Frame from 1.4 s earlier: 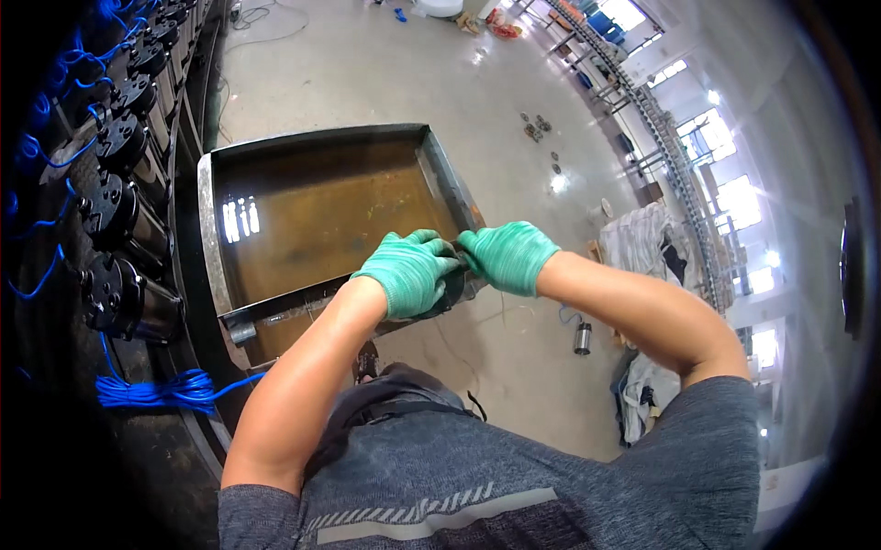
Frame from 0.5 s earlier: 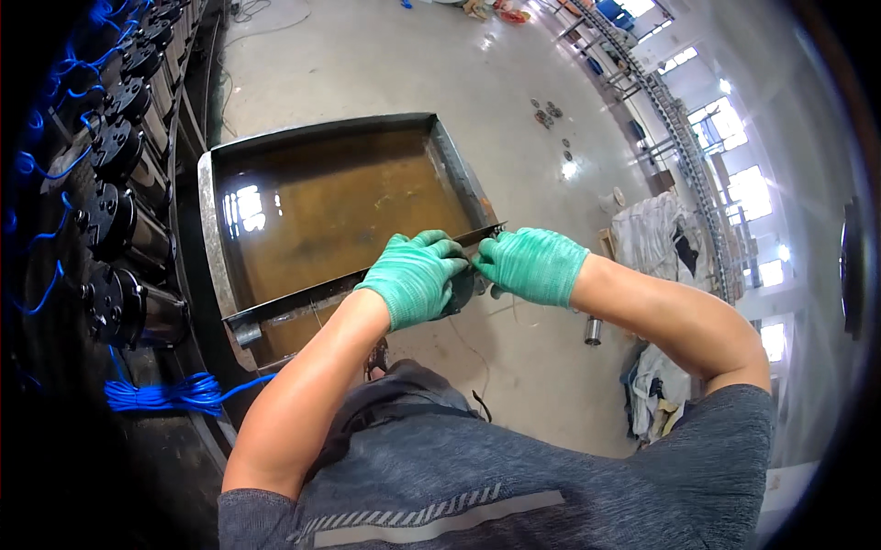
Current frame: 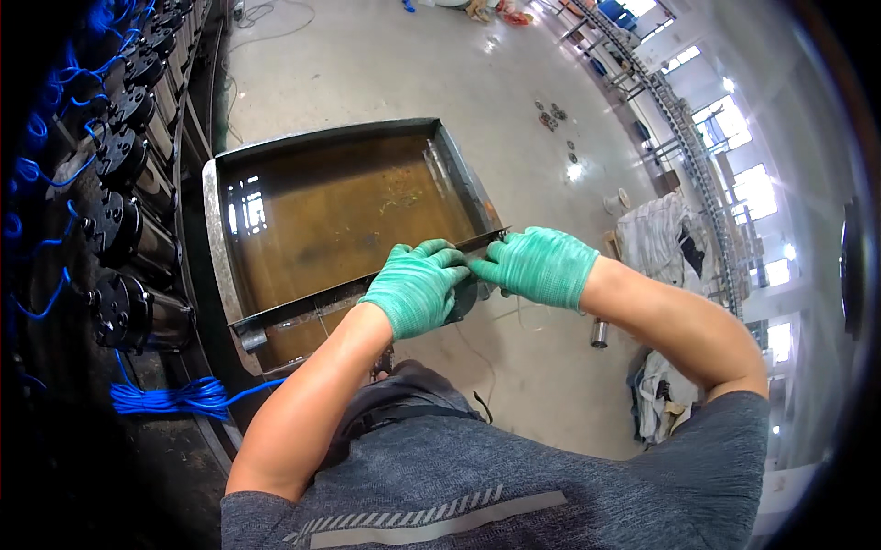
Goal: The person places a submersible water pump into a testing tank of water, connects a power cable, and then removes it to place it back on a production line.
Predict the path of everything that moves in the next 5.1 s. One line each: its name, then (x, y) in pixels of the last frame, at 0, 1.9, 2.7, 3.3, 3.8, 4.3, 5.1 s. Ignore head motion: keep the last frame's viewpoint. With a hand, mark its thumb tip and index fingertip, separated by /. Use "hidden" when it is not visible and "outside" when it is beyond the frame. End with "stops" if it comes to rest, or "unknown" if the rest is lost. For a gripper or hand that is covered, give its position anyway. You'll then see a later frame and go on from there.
steel submersible pump with black ends: (463, 294) (363, 322) (345, 321) (342, 321) (338, 321) (331, 323) (331, 323)
short metal tube fitting: hidden (281, 351) (276, 356) (275, 352) (269, 348) (268, 351) (261, 355)
left hand: (450, 292)/(465, 272) (266, 358)/(268, 349) (274, 366)/(266, 355) (273, 359)/(264, 343) (253, 355)/(250, 353) (261, 360)/(252, 346) (254, 367)/(244, 357)
right hand: (502, 281)/(489, 265) (416, 284)/(424, 284) (388, 280)/(391, 276) (390, 281)/(395, 280) (383, 280)/(387, 277) (375, 283)/(379, 281) (382, 281)/(386, 277)

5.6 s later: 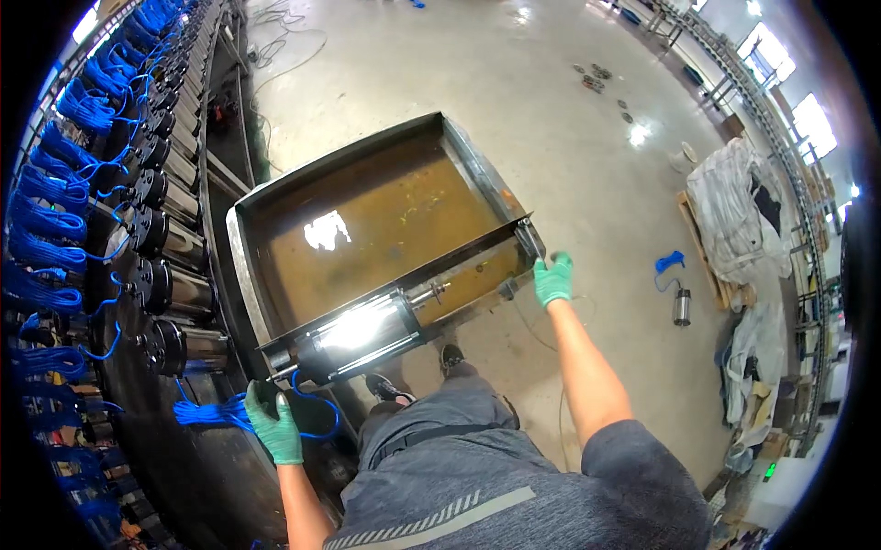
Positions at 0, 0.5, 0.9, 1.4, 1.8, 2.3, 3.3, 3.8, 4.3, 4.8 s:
metal air gun with hose: (531, 243) (344, 369) (277, 411) (281, 402) (275, 398) (275, 405) (360, 314) (528, 244) stops
metal hook with dark handle: (508, 289) (508, 289) (508, 289) (508, 289) (508, 289) (508, 289) (508, 289) (508, 289) (505, 288) (526, 322)
left hand: (281, 395)/(255, 380) (363, 369)/(325, 340) (247, 399)/(255, 398) (261, 371)/(273, 380) (267, 371)/(278, 378) (262, 373)/(271, 384) (320, 297)/(338, 289) (306, 387)/(312, 383) (287, 423)/(278, 420) (307, 413)/(301, 413)
right hand: (539, 257)/(554, 254) (423, 355)/(417, 340) (369, 358)/(359, 336) (382, 315)/(378, 294) (383, 316)/(377, 296) (374, 319)/(375, 303) (416, 359)/(411, 329) (545, 270)/(552, 267) (509, 305)/(516, 296) (545, 310)/(536, 307)

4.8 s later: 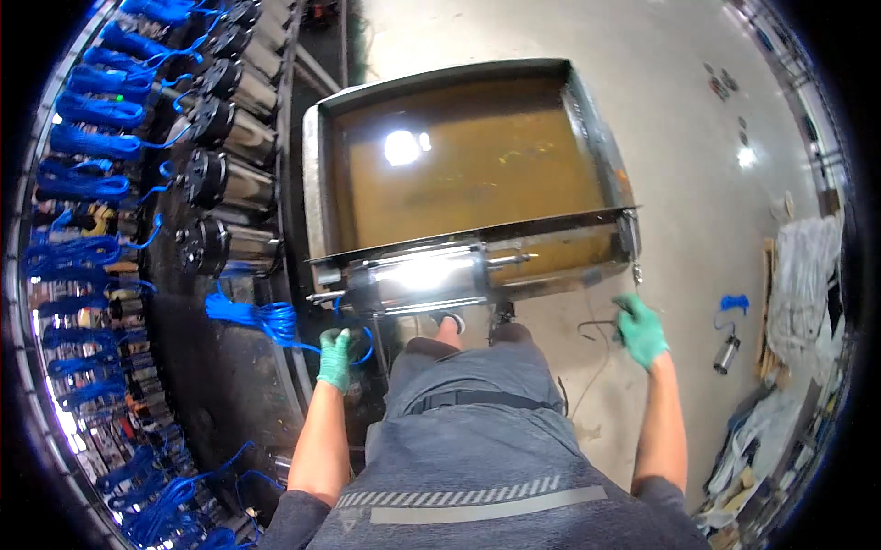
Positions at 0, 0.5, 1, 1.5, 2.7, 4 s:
steel submersible pump with black ends: (418, 280) (418, 280) (418, 280) (404, 269) (449, 197) (450, 199)
coiled blue power cable: (253, 316) (255, 314) (248, 314) (222, 302) (251, 304) (259, 295)
metal hook with dark handle: (602, 326) (596, 303) (525, 268) (479, 214) (509, 158) (517, 174)
short metal tube fitting: (326, 297) (326, 297) (326, 297) (320, 288) (387, 215) (386, 218)
left hand: (345, 331)/(340, 327) (352, 320)/(350, 312) (327, 355)/(323, 356) (268, 303)/(279, 318) (366, 221)/(361, 228) (367, 226)/(359, 236)
right hand: (622, 318)/(614, 310) (624, 301)/(614, 310) (552, 257)/(549, 264) (535, 169)/(516, 192) (526, 146)/(523, 153) (537, 180)/(540, 196)

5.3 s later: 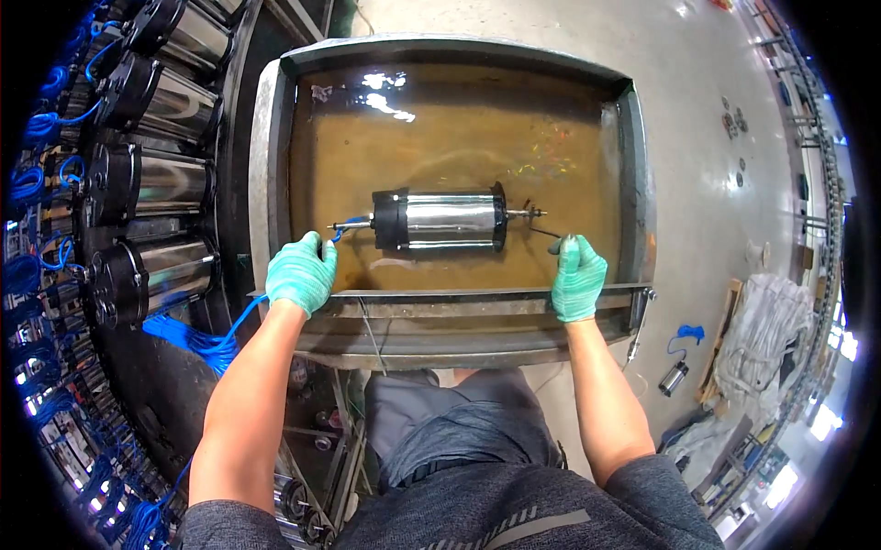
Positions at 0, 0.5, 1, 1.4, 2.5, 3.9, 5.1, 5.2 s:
right hand: (567, 235)/(557, 249) (568, 235)/(557, 248) (578, 235)/(564, 249) (585, 233)/(568, 249) (574, 233)/(560, 247) (564, 233)/(564, 250) (573, 231)/(558, 242) (573, 229)/(558, 242)

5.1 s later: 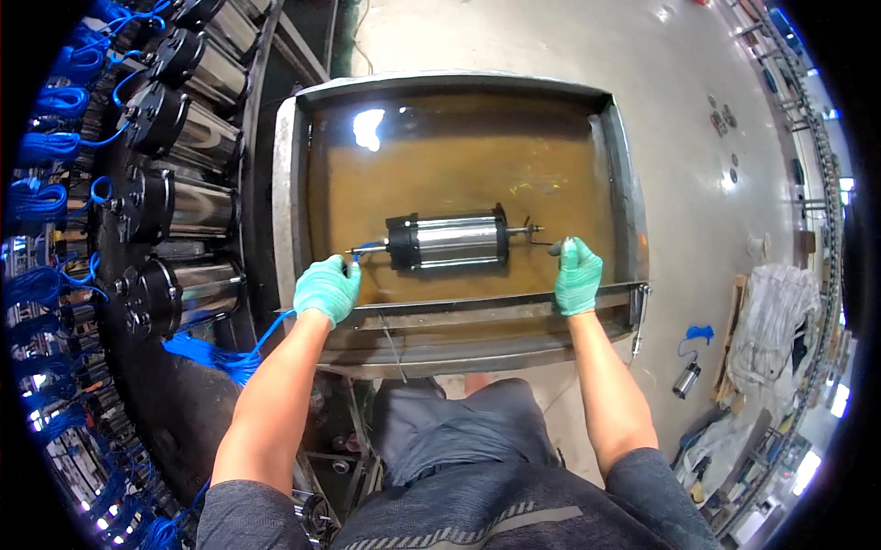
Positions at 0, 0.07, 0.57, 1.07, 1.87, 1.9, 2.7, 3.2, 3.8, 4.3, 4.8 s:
steel submersible pump with black ends: (447, 241) (445, 242) (443, 243) (450, 333) (442, 383) (443, 382) (428, 329) (428, 329) (439, 332) stops
coiled blue power cable: (215, 356) (214, 358) (208, 361) (174, 387) (206, 379) (206, 378) (211, 357) stops
metal hook with dark handle: (548, 245) (546, 245) (555, 213) (662, 294) (595, 373) (594, 376) (575, 363) (589, 332) hidden hidden hidden
short metal tube fitting: (368, 249) (365, 250) (366, 249) (312, 315) (327, 362) (328, 361) (312, 335) (321, 337) (336, 340) (342, 352) (343, 351)
left hand: (355, 264)/(341, 274) (357, 264)/(341, 274) (342, 249)/(338, 259) (227, 331)/(241, 345) (270, 386)/(284, 396) (273, 386)/(286, 397) (311, 368)/(281, 335) (321, 352)/(315, 327) (322, 350)/(322, 330) (334, 360)/(330, 337) (335, 372)/(326, 334)
right hand: (567, 237)/(555, 250) (567, 236)/(555, 250) (579, 167)/(560, 186) (744, 237)/(705, 258) (640, 335)/(615, 357) (631, 342)/(608, 363) (584, 360)/(586, 354) (582, 339)/(590, 333) (542, 345)/(554, 322) (546, 332)/(559, 320) (547, 334)/(560, 322)

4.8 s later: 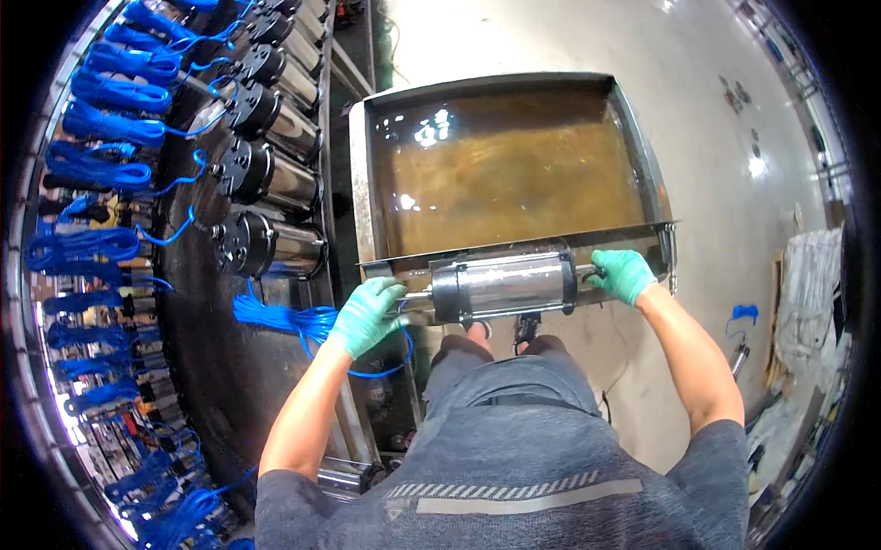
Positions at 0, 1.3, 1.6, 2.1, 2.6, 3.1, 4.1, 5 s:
steel submersible pump with black ends: (502, 285) (500, 285) (500, 287) (500, 286) (495, 284) (484, 275) stops
short metal tube fitting: (416, 296) (414, 294) (413, 295) (381, 299) (381, 277) stops
left hand: (407, 318)/(401, 281) (404, 290)/(405, 299) (404, 304)/(400, 277) (372, 285)/(384, 296) (377, 288)/(374, 281) (441, 309)/(415, 286) (433, 304)/(405, 284) (433, 306)/(407, 285)
right hand: (592, 278)/(602, 265) (592, 277)/(600, 265) (592, 280)/(600, 267) (591, 278)/(599, 266) (592, 276)/(598, 266) (583, 266)/(573, 271) (568, 289)/(573, 276) (579, 256)/(568, 253)

